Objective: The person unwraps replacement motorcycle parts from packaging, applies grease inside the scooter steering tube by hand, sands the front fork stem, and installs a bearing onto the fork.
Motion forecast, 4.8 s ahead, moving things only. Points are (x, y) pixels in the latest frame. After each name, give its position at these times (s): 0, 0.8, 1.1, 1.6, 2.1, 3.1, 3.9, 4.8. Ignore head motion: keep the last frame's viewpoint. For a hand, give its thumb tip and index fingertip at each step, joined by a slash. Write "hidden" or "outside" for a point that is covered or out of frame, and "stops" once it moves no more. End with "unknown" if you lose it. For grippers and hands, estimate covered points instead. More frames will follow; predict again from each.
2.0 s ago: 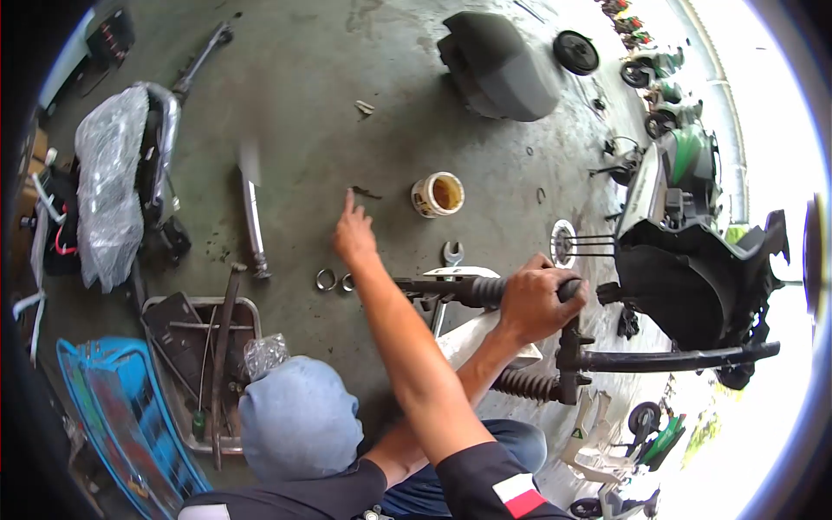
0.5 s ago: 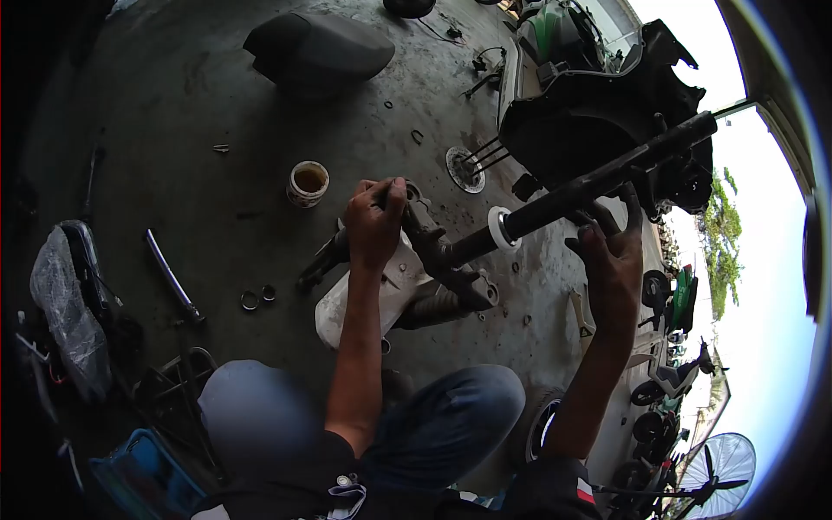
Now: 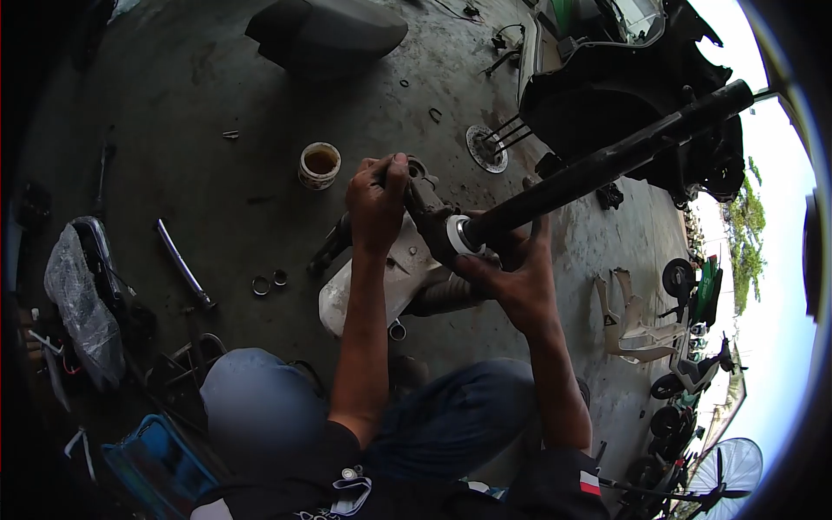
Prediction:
front fork assembly with black stem and white fender: (445, 239) (442, 241) (437, 237) (437, 238) (440, 241) (363, 194) (325, 218) (309, 238)
white bearing seal ring: (460, 235) (459, 237) (459, 235) (458, 237) (458, 236) (345, 156) (304, 178) (282, 205)
left hand: (399, 158)/(408, 166) (397, 158)/(408, 169) (394, 155)/(409, 168) (396, 155)/(414, 171) (396, 157)/(408, 168) (354, 148)/(350, 130) (378, 164)/(376, 150) (304, 171)/(313, 159)
right hand: (459, 262)/(517, 197) (462, 262)/(507, 203) (454, 258)/(501, 202) (469, 251)/(509, 196) (473, 250)/(511, 171) (480, 413)/(494, 410) (517, 497)/(534, 498) (545, 424)/(537, 432)

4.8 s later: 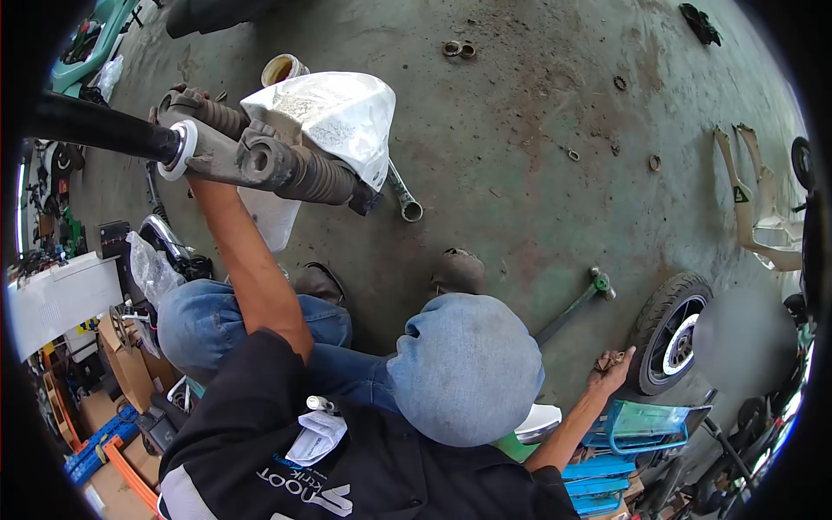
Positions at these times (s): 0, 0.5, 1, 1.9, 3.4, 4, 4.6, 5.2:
front fork assembly with black stem and white fender: (224, 156) (244, 159) (251, 149) (229, 180) (214, 190) (243, 171) (249, 165) (269, 149)
white bearing seal ring: (178, 149) (199, 150) (208, 141) (194, 185) (175, 187) (206, 172) (215, 165) (234, 149)
rusty bearing race ring: (467, 51) (467, 51) (467, 51) (467, 51) (542, 153) (434, 100) (442, 58) (402, 37)
small brown rag: (608, 363) (593, 354) (589, 332) hidden (578, 326) stops
left hand: (177, 118)/(190, 100) (166, 115)/(187, 93) (160, 110)/(189, 84) (149, 128)/(178, 102) (144, 142)/(171, 104) (152, 129)/(186, 101) (157, 125)/(190, 97) (172, 123)/(195, 94)
right hand: (635, 349)/(621, 360) (615, 342)/(601, 344) (605, 320)/(594, 327) (468, 57)/(476, 33) (563, 161)/(572, 133) (421, 177)/(561, 46) (429, 116)/(574, 16) (432, 38)/outside

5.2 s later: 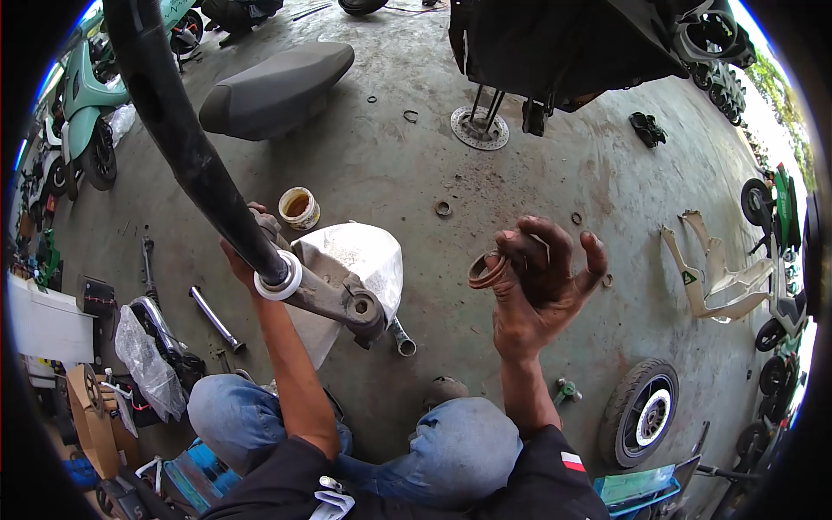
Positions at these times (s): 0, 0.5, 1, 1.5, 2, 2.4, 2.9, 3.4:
front fork assembly with black stem and white fender: (309, 283) (320, 274) (311, 277) (312, 276) (308, 279) (305, 281) (319, 293) (294, 306)
white bearing seal ring: (278, 276) (306, 269) (297, 270) (298, 269) (296, 272) (295, 272) (294, 284) (267, 299)
rusty bearing race ring: (487, 270) (433, 294) hidden (118, 30) (300, 265) (264, 274) (294, 276) (264, 296)
steel pipe: (402, 338) (402, 338) (402, 338) (402, 338) (402, 338) (402, 338) (402, 338) (429, 316)
right hand: (495, 267)/(583, 234) (437, 288)/(435, 272) unknown

